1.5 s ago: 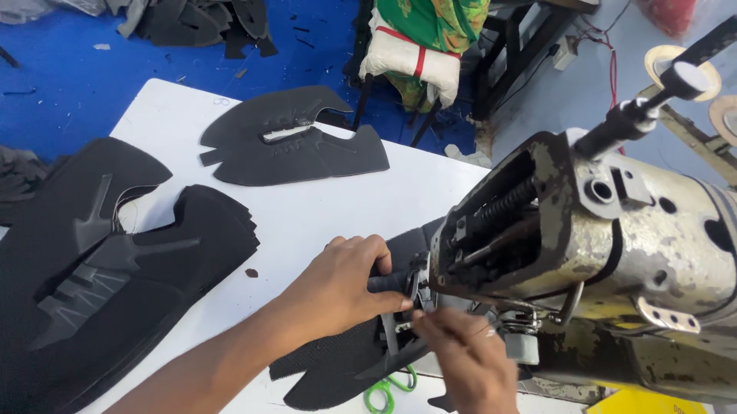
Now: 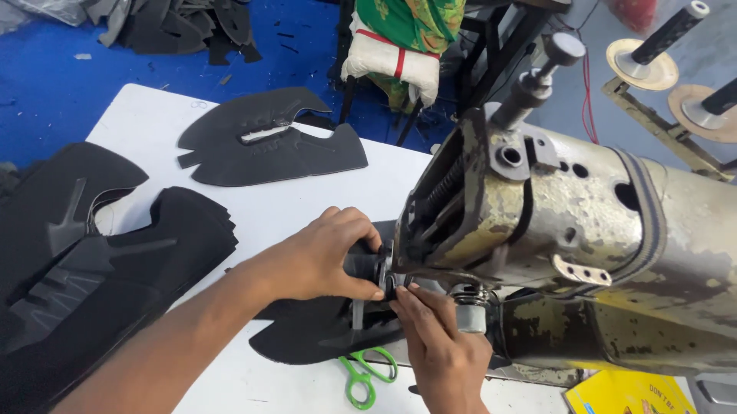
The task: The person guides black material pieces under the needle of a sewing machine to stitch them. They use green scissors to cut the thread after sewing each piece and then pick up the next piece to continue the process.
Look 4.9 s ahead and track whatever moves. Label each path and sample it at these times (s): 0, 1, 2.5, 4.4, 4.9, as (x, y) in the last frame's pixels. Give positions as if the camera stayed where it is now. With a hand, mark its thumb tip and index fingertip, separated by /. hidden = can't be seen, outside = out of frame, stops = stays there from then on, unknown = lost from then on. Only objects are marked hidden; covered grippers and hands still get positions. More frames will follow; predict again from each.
black shoe upper with grey overlays: (340, 310) (346, 306) (366, 284) (376, 306) (372, 310)
left hand: (376, 301)/(370, 254) (373, 294)/(384, 230) (361, 304)/(351, 294) (376, 268)/(380, 233) (387, 266)/(411, 227)
right hand: (398, 310)/(403, 292) (352, 373)/(354, 376) (443, 329)/(400, 278) unknown

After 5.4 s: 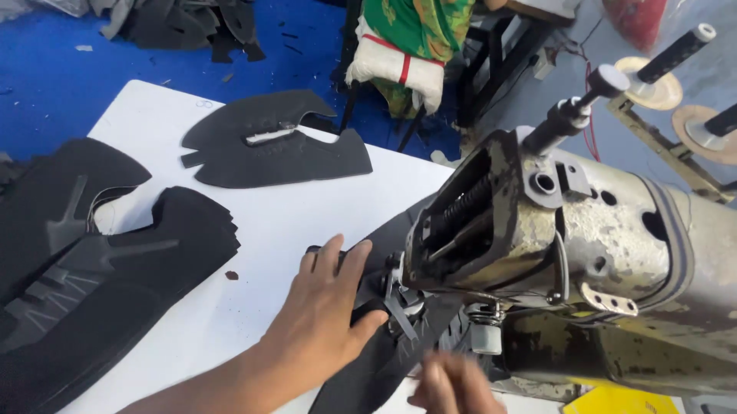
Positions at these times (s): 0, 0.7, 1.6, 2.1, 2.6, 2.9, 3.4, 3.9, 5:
black shoe upper with grey overlays: (380, 322) (353, 331) (349, 328) (350, 330) (348, 329) (346, 329) (345, 329) (345, 333) (341, 323)
left hand: (378, 317)/(364, 242) (367, 312)/(367, 251) (365, 306)/(366, 256) (367, 307)/(367, 255) (365, 301)/(365, 257) (365, 302)/(365, 260) (369, 303)/(365, 258) (376, 309)/(367, 255) (366, 305)/(371, 245)
right hand: (427, 352)/(423, 347) (392, 317)/(393, 302) (390, 328)/(390, 306) (389, 324)/(390, 304) (397, 328)/(389, 300) (403, 336)/(385, 303) (401, 333)/(381, 309) (409, 340)/(381, 310) (424, 330)/(398, 297)

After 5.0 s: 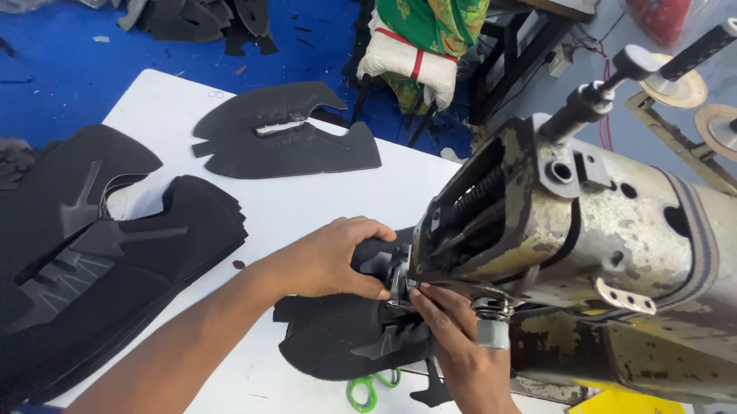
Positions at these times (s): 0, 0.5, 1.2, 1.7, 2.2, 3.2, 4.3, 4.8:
black shoe upper with grey overlays: (357, 316) (359, 302) (387, 295) (377, 277) (381, 274) (365, 276) (401, 293) (409, 301)
left hand: (383, 300)/(388, 239) (385, 296)/(407, 235) (379, 288)/(369, 274) (383, 298)/(382, 286) (376, 289)/(370, 269) (399, 322)/(393, 316) (385, 291)/(377, 237) (403, 306)/(405, 259)
right hand: (441, 327)/(416, 293) (432, 323)/(416, 293) (473, 342)/(496, 327) (446, 331)/(412, 297) (437, 326)/(410, 291) (490, 312)/(502, 284) (432, 363)/(439, 341) (446, 358)/(484, 318)

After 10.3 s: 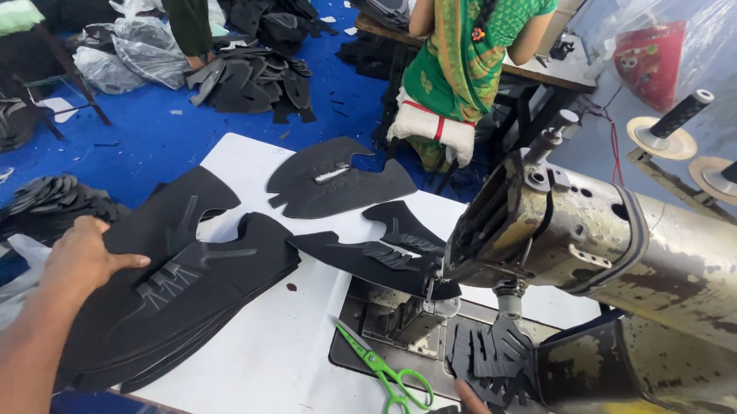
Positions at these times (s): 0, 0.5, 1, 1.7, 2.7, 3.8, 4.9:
black shoe upper: (173, 270) (314, 353) (440, 393) (438, 391) (432, 389) (435, 392) (438, 395)
grey slotted overlay piece: (484, 351) (484, 351) outside outside outside outside outside
left hand: (147, 261)/(99, 233) (247, 372)/(240, 356) (431, 395)/(445, 364) (416, 406)/(399, 409) (412, 409)/(386, 403) (412, 413)/(383, 408) outside/(391, 405)

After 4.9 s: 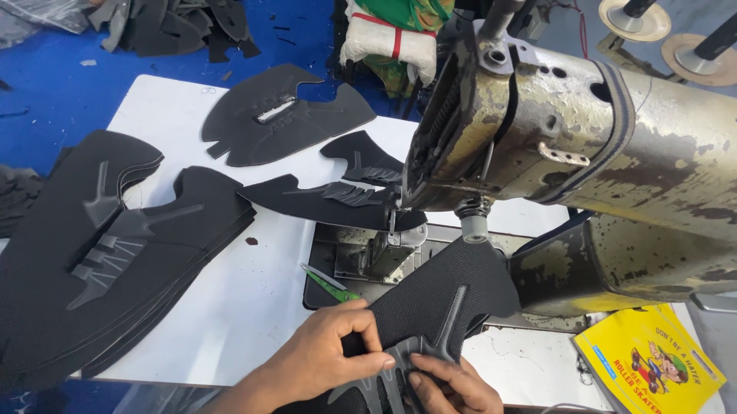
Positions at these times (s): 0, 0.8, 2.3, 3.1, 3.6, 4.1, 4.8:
black shoe upper: (415, 334) (410, 328) (342, 277) stops
grey slotted overlay piece: (380, 380) (372, 373) (352, 268) (360, 267) (363, 258) stops
left hand: (387, 364)/(366, 354) (391, 346)/(398, 326) (368, 235)/(378, 224) (366, 252)/(362, 188) (369, 251)/(358, 189) (362, 243)/(359, 190) (376, 245)/(361, 190)
right hand: (418, 379)/(418, 362) (417, 375)/(416, 357) (391, 269)/(390, 255) (395, 261)/(388, 235) (391, 261)/(388, 243) (390, 267)/(386, 247) (388, 267)/(384, 247)

